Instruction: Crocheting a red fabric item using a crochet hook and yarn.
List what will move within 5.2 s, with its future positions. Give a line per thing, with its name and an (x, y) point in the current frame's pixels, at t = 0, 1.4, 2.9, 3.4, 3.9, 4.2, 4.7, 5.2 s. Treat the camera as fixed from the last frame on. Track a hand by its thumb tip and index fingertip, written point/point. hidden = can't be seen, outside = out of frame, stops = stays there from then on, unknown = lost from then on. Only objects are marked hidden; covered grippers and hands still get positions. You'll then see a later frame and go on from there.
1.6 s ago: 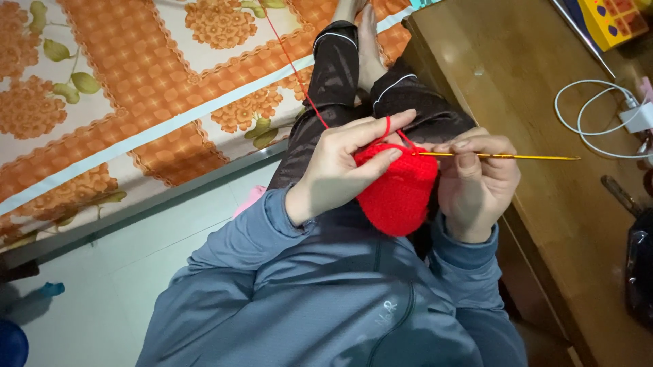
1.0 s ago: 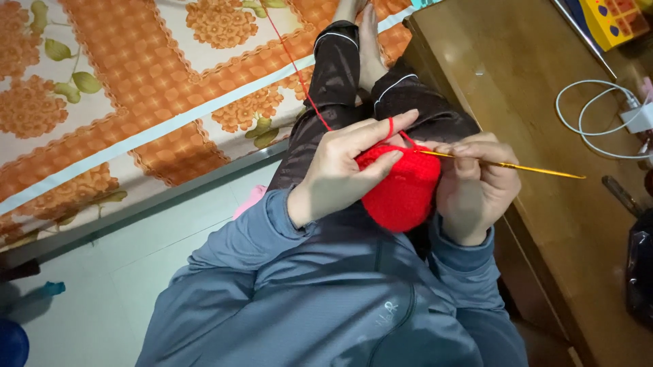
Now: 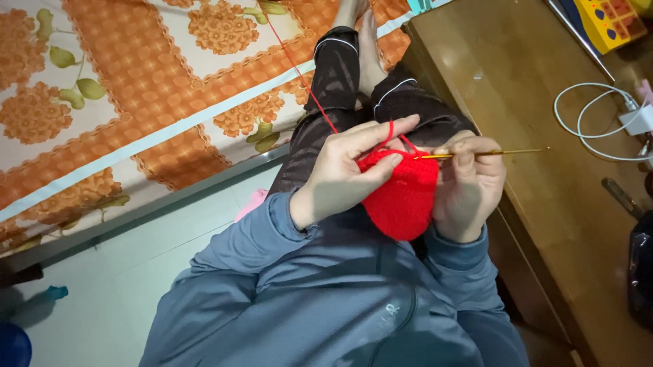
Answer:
gold crochet hook: (482, 153) (457, 199) (462, 179) (444, 145) (469, 177) (474, 180) (492, 171) (468, 163)
red crocheted piece with yarn: (401, 195) (397, 197) (399, 197) (400, 194) (389, 197) (386, 197) (378, 202) (390, 186)
left hand: (400, 155)/(412, 117) (408, 160)/(414, 122) (408, 159)/(416, 129) (405, 149)/(402, 112) (410, 159)/(409, 102) (406, 161)/(409, 106) (401, 170)/(418, 123) (411, 154)/(415, 112)
right hand: (464, 150)/(454, 153) (433, 178)/(429, 177) (431, 157)/(429, 151) (446, 145)/(433, 137) (439, 171)/(433, 161) (441, 172)/(435, 164) (466, 168)/(446, 163) (446, 158)/(432, 160)

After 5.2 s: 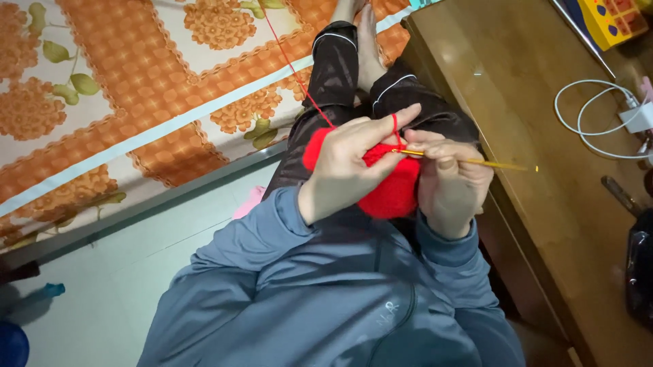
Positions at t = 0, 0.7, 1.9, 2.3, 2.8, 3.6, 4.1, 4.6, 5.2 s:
gold crochet hook: (467, 160) (456, 145) (482, 186) (486, 171) (474, 150) (447, 195) (482, 191) (470, 157) (450, 141)
red crocheted piece with yarn: (389, 183) (397, 186) (394, 188) (395, 185) (394, 190) (393, 184) (395, 196) (396, 191) (398, 188)
left hand: (410, 151)/(414, 109) (398, 150)/(406, 112) (396, 152)/(404, 115) (396, 148)/(405, 110) (397, 150)/(404, 111) (402, 148)/(404, 108) (403, 148)/(407, 119) (403, 151)/(412, 124) (406, 147)/(408, 125)
right hand: (445, 155)/(431, 157) (453, 140)/(432, 145) (429, 162)/(425, 160) (444, 150)/(438, 154) (458, 147)/(441, 153) (410, 160)/(413, 154) (456, 172)/(437, 172) (457, 152)/(437, 149) (446, 136)/(426, 135)

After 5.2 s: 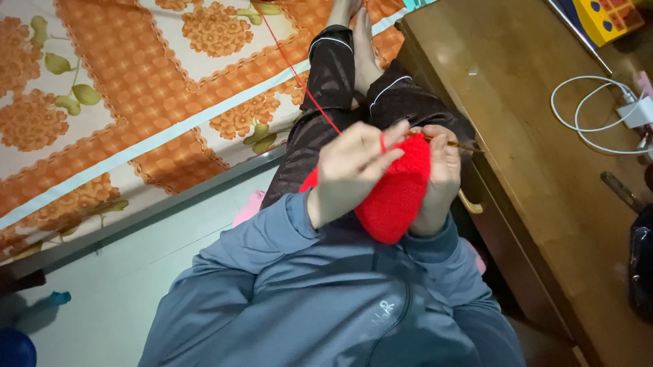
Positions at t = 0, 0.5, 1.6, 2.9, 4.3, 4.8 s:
gold crochet hook: (445, 142) (460, 168) (462, 151) (481, 152) (471, 198) (484, 167)
left hand: (401, 148)/(401, 126) (404, 156)/(403, 100) (402, 153)/(408, 110) (398, 156)/(401, 115) (403, 155)/(401, 117) (395, 146)/(406, 126)
right hand: (441, 136)/(421, 136) (439, 162)/(427, 151) (452, 147)/(433, 153) (458, 150)/(442, 156) (449, 190)/(433, 174) (466, 166)/(450, 161)

